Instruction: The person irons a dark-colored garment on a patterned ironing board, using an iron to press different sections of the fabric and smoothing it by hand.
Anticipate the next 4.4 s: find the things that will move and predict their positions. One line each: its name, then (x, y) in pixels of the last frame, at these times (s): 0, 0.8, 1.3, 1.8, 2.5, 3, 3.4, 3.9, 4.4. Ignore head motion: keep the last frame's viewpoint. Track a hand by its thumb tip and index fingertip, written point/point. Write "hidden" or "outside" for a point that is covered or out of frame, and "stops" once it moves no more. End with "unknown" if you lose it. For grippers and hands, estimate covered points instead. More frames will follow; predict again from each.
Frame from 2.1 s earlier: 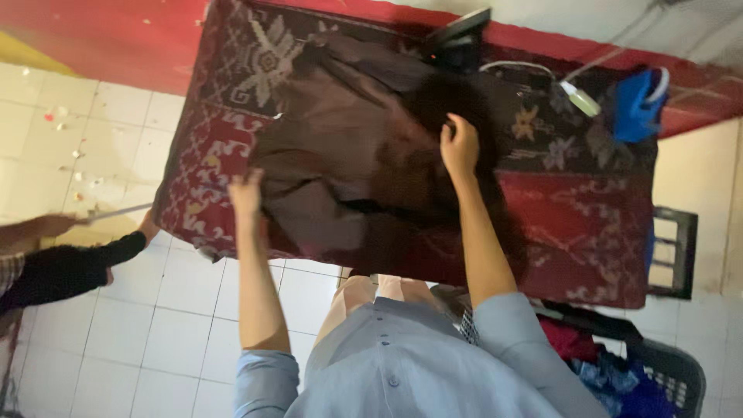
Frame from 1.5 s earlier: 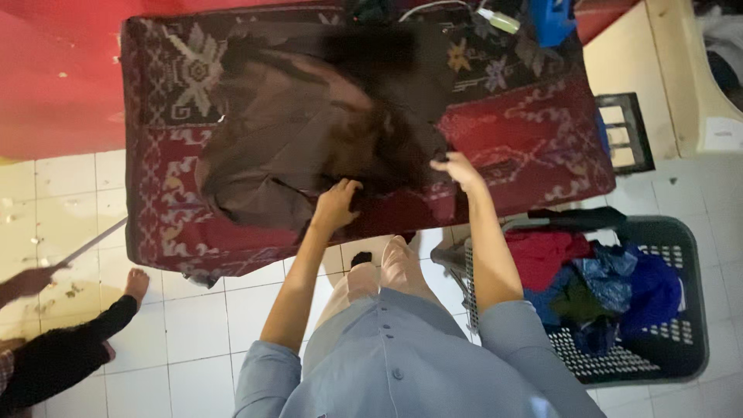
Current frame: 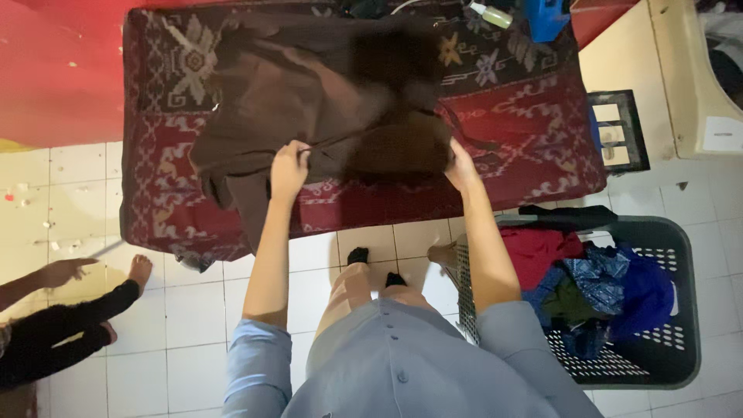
dark brown garment: (319, 110) (316, 111) (328, 108) (315, 112) (365, 122) (369, 120) (374, 115) (385, 88) (382, 92)
left hand: (305, 154)/(304, 148) (419, 125)/(418, 107) (264, 87)/(272, 86) (372, 99)/(382, 92) (420, 67)/(418, 59) (382, 28)/(390, 50) (399, 32)/(403, 23) outside (466, 86)/(457, 88)
right hand: (448, 139)/(440, 128) (391, 190)/(394, 194) (394, 151)/(419, 138) (405, 138)/(413, 138) (499, 118)/(500, 118) (502, 106)/(499, 108) (505, 120)/(502, 126) (504, 45)/(498, 49) (452, 124)/(465, 129)

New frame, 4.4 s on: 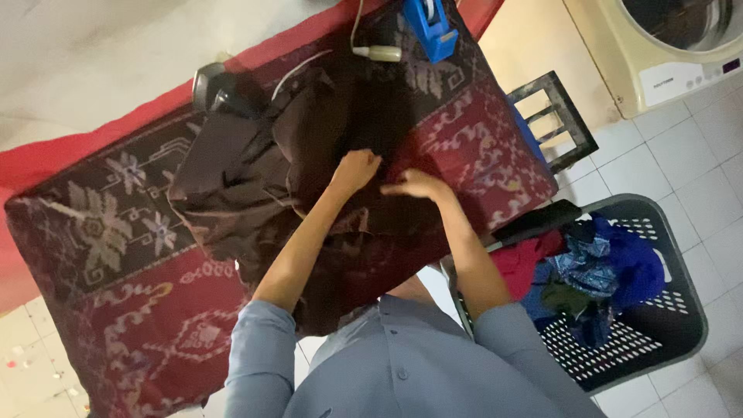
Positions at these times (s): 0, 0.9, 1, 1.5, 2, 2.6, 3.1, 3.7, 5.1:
dark brown garment: (304, 192) (305, 190) (304, 189) (302, 187) (315, 182) (319, 182) (326, 187) (326, 184) (327, 199)
left hand: (382, 157)/(376, 159) (322, 244)/(309, 240) (321, 244)/(307, 238) (350, 239)/(323, 210) (316, 233)/(319, 215) (325, 246)/(315, 234) (348, 183)/(329, 177) (381, 170)/(375, 153) (373, 171)/(380, 145)
right hand: (387, 191)/(403, 184) (392, 176)/(395, 175) (408, 171)/(407, 171) (406, 173)/(411, 169) (427, 174)/(428, 162) (445, 141)/(449, 138) (383, 115)/(395, 131) (417, 109)/(417, 102) (405, 230)/(427, 184)

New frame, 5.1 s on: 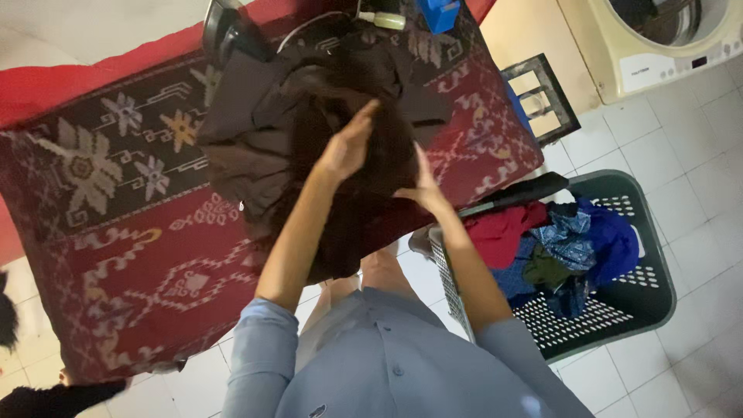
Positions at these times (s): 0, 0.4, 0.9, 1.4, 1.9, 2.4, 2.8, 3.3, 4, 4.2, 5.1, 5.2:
dark brown garment: (319, 151) (328, 151) (325, 148) (327, 147) (300, 183) (289, 193) (298, 189) (281, 191) (291, 200) (292, 194) (298, 189) (295, 188)
left hand: (368, 120)/(376, 101) (372, 232)/(349, 180) (336, 238)/(343, 216) (282, 215)/(276, 222) (197, 251)/(189, 249) (184, 209)/(165, 212) (216, 155)/(173, 137) (161, 158)/(150, 167) (254, 136)/(245, 121) (257, 140)/(248, 120) (255, 141)/(239, 128) (246, 135)/(236, 123)
right hand: (393, 191)/(416, 147) (473, 129)/(438, 116) (407, 173)/(409, 172) (309, 252)/(310, 224) (254, 282)/(239, 270) (305, 143)/(309, 107) (332, 105)/(340, 75) (273, 93)/(269, 64) (354, 145)/(353, 142) (368, 145)/(369, 141) (418, 137)/(429, 131) (382, 98)/(384, 99)

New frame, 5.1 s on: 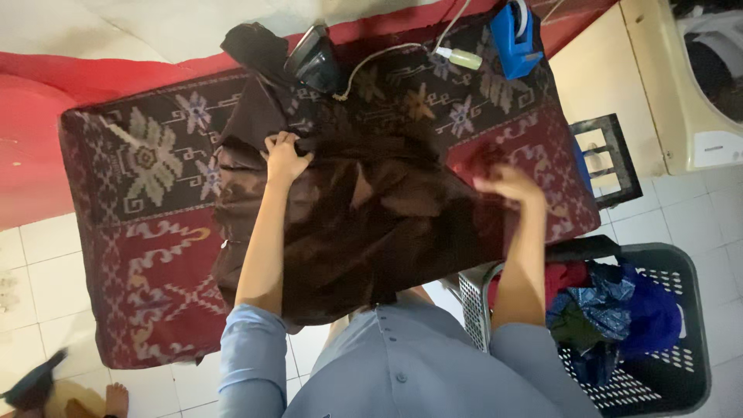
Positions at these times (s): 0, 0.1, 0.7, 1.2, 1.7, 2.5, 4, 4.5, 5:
left hand: (310, 157)/(297, 141) (304, 153)/(297, 139) (286, 134)/(271, 125) (274, 145)/(261, 137) (268, 137)/(257, 130) (355, 168)/(371, 146) (379, 168)/(366, 133) (329, 160)/(327, 148) (347, 167)/(333, 134)
right hand: (481, 184)/(492, 178) (455, 142)/(454, 139) (397, 114)/(397, 111) (414, 107)/(418, 104) (437, 105)/(441, 97) (372, 186)/(373, 170) (412, 77)/(397, 80) (411, 101)/(408, 95) (425, 127)/(422, 124)

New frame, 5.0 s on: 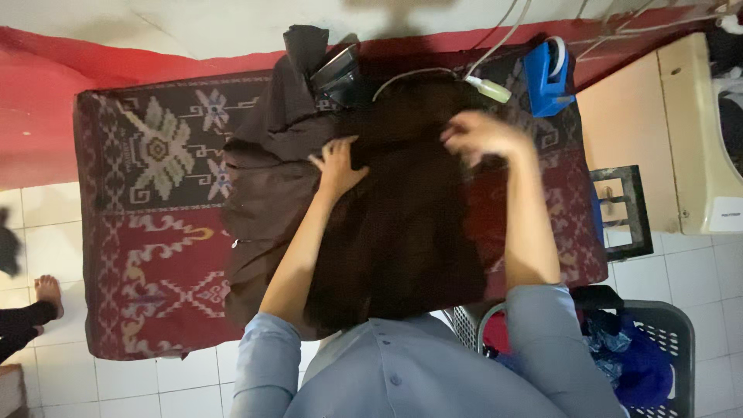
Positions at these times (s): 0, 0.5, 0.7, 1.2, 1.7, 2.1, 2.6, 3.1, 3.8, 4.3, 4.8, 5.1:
dark brown garment: (354, 209) (353, 205) (349, 208) (357, 211) (353, 199) (347, 197) (350, 186) (347, 188) (354, 209) (355, 210) (359, 221) (359, 217)
left hand: (363, 171)/(354, 136) (326, 148)/(320, 134) (296, 143)/(285, 126) (272, 127)/(269, 127) (288, 129)/(269, 109) (427, 198)/(411, 171) (453, 213)/(435, 175) (450, 266)/(451, 242) (468, 299)/(472, 289) (393, 278)/(401, 258) (375, 309)/(359, 285) (353, 302)/(362, 288)
right hand: (451, 143)/(448, 139) (446, 124)/(448, 116) (455, 103)/(447, 102) (454, 85)/(445, 88) (439, 159)/(440, 150) (435, 143)/(436, 130) (459, 170)/(475, 153) (463, 170)/(473, 167) (493, 255)/(494, 256) (488, 263)/(491, 258) (485, 269)/(488, 262) (498, 270)/(504, 264)

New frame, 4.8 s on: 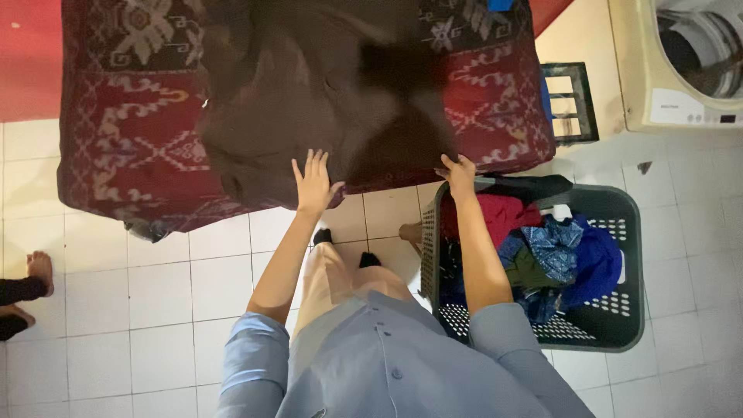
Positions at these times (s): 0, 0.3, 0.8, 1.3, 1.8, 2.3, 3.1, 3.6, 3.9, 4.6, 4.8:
dark brown garment: (325, 93) (325, 93) (325, 97) (326, 82) (318, 79) (319, 76) (319, 84) (315, 78) (315, 73) (329, 80) (331, 81)
left hand: (340, 183)/(324, 155) (319, 184)/(327, 169) (374, 179)/(363, 177) (343, 170)/(343, 140) (336, 171)/(337, 128) (337, 169)/(337, 126) (340, 177)/(333, 132) (290, 174)/(299, 155) (298, 163)/(288, 145) (229, 101)/(206, 115) (219, 91)/(210, 104)
right hand: (445, 153)/(447, 148) (456, 154)/(462, 149) (359, 181)/(354, 165) (386, 159)/(370, 153) (384, 164)/(373, 160) (383, 188)/(369, 179) (479, 61)/(486, 28) (442, 131)/(445, 137) (443, 122)/(453, 115) (447, 79)/(461, 76) (448, 86)/(462, 80)

